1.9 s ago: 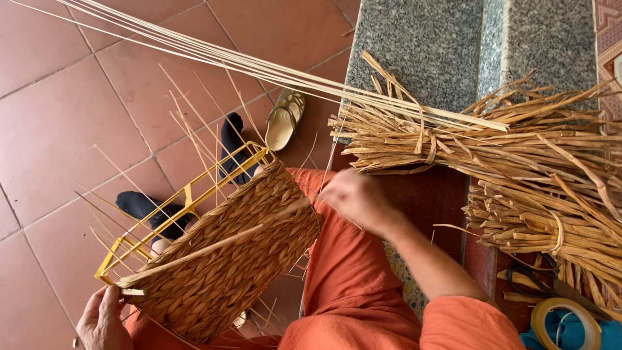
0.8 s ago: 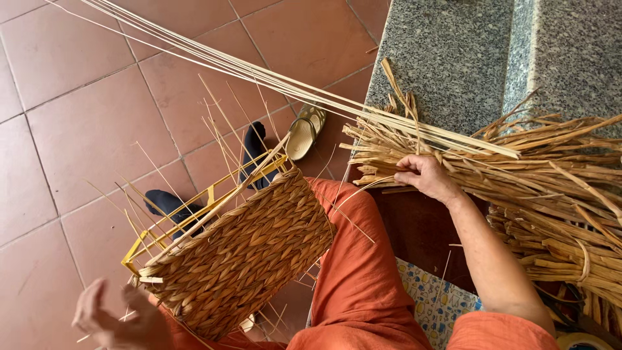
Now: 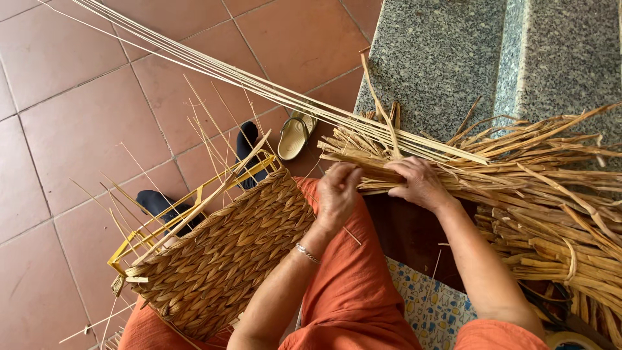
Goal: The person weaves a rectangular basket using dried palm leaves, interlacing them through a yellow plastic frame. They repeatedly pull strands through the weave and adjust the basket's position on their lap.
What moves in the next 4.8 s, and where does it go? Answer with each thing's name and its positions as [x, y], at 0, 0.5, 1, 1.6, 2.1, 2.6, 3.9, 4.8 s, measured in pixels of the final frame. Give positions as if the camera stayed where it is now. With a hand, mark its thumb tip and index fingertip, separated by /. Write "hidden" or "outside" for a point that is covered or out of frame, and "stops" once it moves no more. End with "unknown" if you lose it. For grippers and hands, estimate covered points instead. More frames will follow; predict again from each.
woven basket with yellow frame: [216, 248] [216, 248] [216, 248] [221, 262] [225, 251] [197, 267] [212, 261] [234, 242]
dried palm leaf strand: [374, 169] [233, 255] [175, 304] [189, 224] [165, 255] [77, 340] [215, 270] [190, 239]
pale dried palm leaf strand: [206, 201] [206, 201] [206, 201] [227, 192] [226, 187] [204, 222] [208, 224] [246, 259]
left hand: [359, 174]/[361, 172] [105, 312]/[111, 304] [113, 342]/[117, 325] [142, 267]/[157, 256] [96, 326]/[99, 332] outside [140, 279]/[126, 281] [156, 265]/[161, 261]
right hand: [392, 193]/[387, 168] [404, 189]/[401, 163] [194, 294]/[185, 291] [151, 254]/[158, 246] [169, 254]/[171, 244] [119, 277]/[125, 265] [161, 286]/[149, 277] [197, 233]/[203, 234]

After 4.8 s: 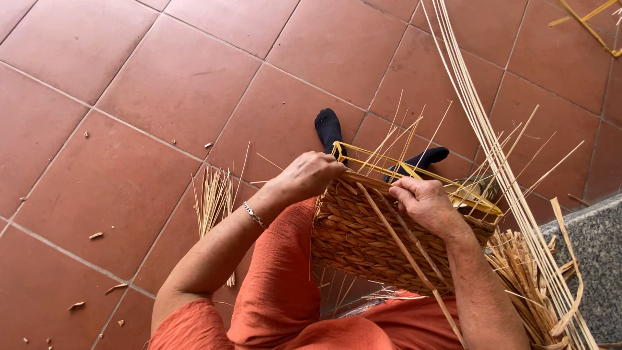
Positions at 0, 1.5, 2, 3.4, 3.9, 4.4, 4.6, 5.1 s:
dried palm leaf strand: [379, 187] [381, 192] [414, 189] [377, 185] [380, 196] [386, 186] [384, 183] [369, 199]
pale dried palm leaf strand: [400, 248] [406, 252] [396, 242] [384, 222] hidden hidden hidden hidden
left hand: [336, 171]/[340, 172] [338, 176]/[343, 169] [347, 163]/[342, 153] [345, 177]/[343, 171] [353, 169]/[361, 154] [347, 190]/[371, 173] [366, 192]/[362, 180] [348, 185]/[354, 176]
right hand: [393, 191]/[391, 195] [419, 165]/[374, 184] [367, 173]/[364, 169] [366, 179]/[385, 185] [369, 207]/[391, 196] [393, 185]/[396, 177] [400, 182]/[399, 177] [369, 185]/[385, 179]

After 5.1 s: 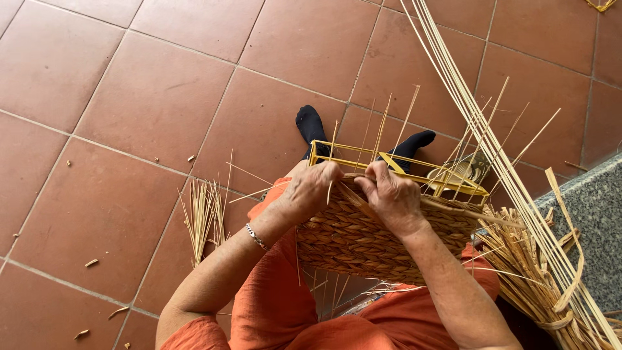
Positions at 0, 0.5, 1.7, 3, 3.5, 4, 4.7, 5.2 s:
dried palm leaf strand: [358, 194] [358, 190] [372, 200] [380, 188] [375, 202] [385, 198] [388, 190] [392, 206]
left hand: [335, 184]/[339, 174] [341, 165]/[347, 162] [347, 188]/[350, 181] [369, 189]/[370, 180] [361, 175]/[357, 169] [374, 173]/[377, 170] [369, 196]/[377, 183] [376, 180]/[378, 154]
right hand: [356, 180]/[372, 173] [365, 198]/[369, 197] [372, 189]/[390, 188] [388, 194]/[392, 193] [382, 199]/[389, 193] [398, 211]/[398, 199] [388, 198]/[402, 190] [404, 203]/[406, 200]

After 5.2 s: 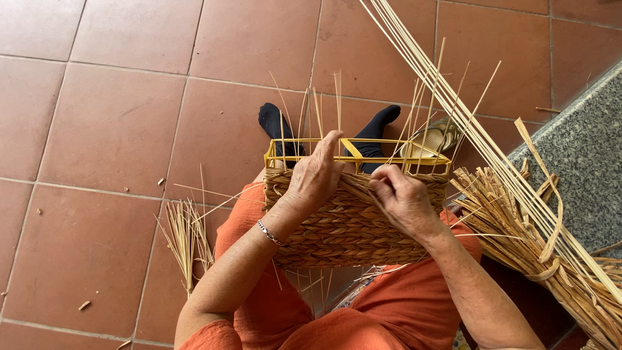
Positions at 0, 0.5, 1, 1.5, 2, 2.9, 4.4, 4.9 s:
dried palm leaf strand: [360, 187] [369, 195] [377, 114] [385, 126] [342, 150] [358, 175] [370, 182] [370, 182]
dried palm leaf strand: hidden hidden hidden hidden hidden hidden [506, 215] [491, 215]
left hand: [339, 164]/[334, 138] [335, 194]/[349, 169] [340, 166]/[334, 160] [329, 181]/[337, 156] [338, 185]/[345, 176] [253, 177]/[254, 170] [247, 174]/[232, 161] [410, 226]/[425, 209]
right hand: [370, 181]/[372, 177] [384, 210]/[376, 196] [359, 178]/[359, 171] [355, 162]/[357, 167] [351, 165]/[343, 170] [370, 170]/[371, 162] [491, 191]/[494, 194] [481, 211]/[484, 209]

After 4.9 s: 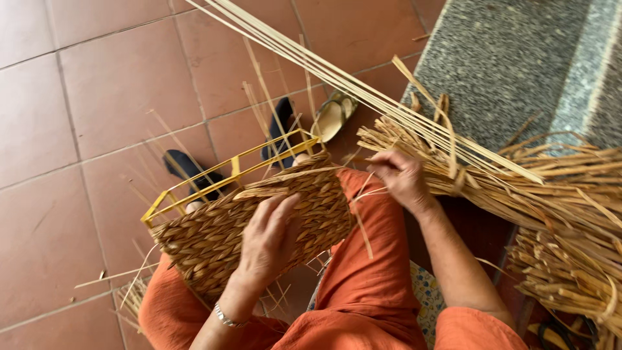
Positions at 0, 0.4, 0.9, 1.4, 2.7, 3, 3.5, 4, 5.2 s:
bunch of long pale reeds: [364, 92] [364, 92] [364, 92] [364, 92] [364, 92] [364, 92] [364, 92] [364, 92] [290, 66]
dried palm leaf strand: [379, 163] [351, 193] [234, 179] [349, 180] [272, 180] [268, 178] [346, 218] [280, 204] [313, 219]
left hand: [298, 216]/[295, 197] [308, 202]/[308, 198] [94, 255]/[98, 252] [254, 232]/[241, 209] [241, 194]/[245, 183] [246, 192]/[241, 187] [243, 182]/[237, 177] [246, 186]/[240, 182] [233, 184]/[230, 184]
right hand: [370, 165]/[373, 161] [385, 177]/[380, 165] [426, 166]/[429, 157] [272, 206]/[270, 199] [261, 177]/[264, 173] [253, 172]/[271, 176] [250, 185]/[254, 183] [255, 180]/[258, 170] [344, 97]/[341, 83]

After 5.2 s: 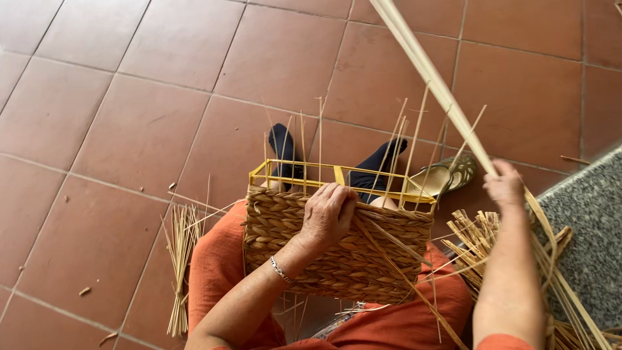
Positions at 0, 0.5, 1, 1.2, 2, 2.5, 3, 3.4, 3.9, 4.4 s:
bunch of long pale reeds: [452, 112] [339, 131] [335, 123] [285, 163] [372, 112] [425, 165] stops
dried palm leaf strand: [408, 282] [403, 276] [385, 258] [385, 254] [405, 266] [370, 235] [384, 250] [382, 241] [506, 263] [540, 257]
left hand: [352, 197]/[351, 197] [353, 194]/[349, 194] [352, 192]/[347, 189] [355, 195]/[350, 193] [356, 192]/[354, 192] [355, 197]/[354, 172] [356, 194]/[357, 175] [352, 199]/[359, 189] [355, 215]/[373, 203] [365, 213]/[372, 207]
right hand: [485, 171]/[491, 155] [536, 178]/[532, 175] [443, 175]/[443, 177] [459, 143]/[458, 144] [497, 204]/[502, 199] [362, 249]/[383, 220] [392, 206]/[404, 209] [372, 243]/[392, 239] [404, 203]/[403, 199] [393, 209]/[402, 204]

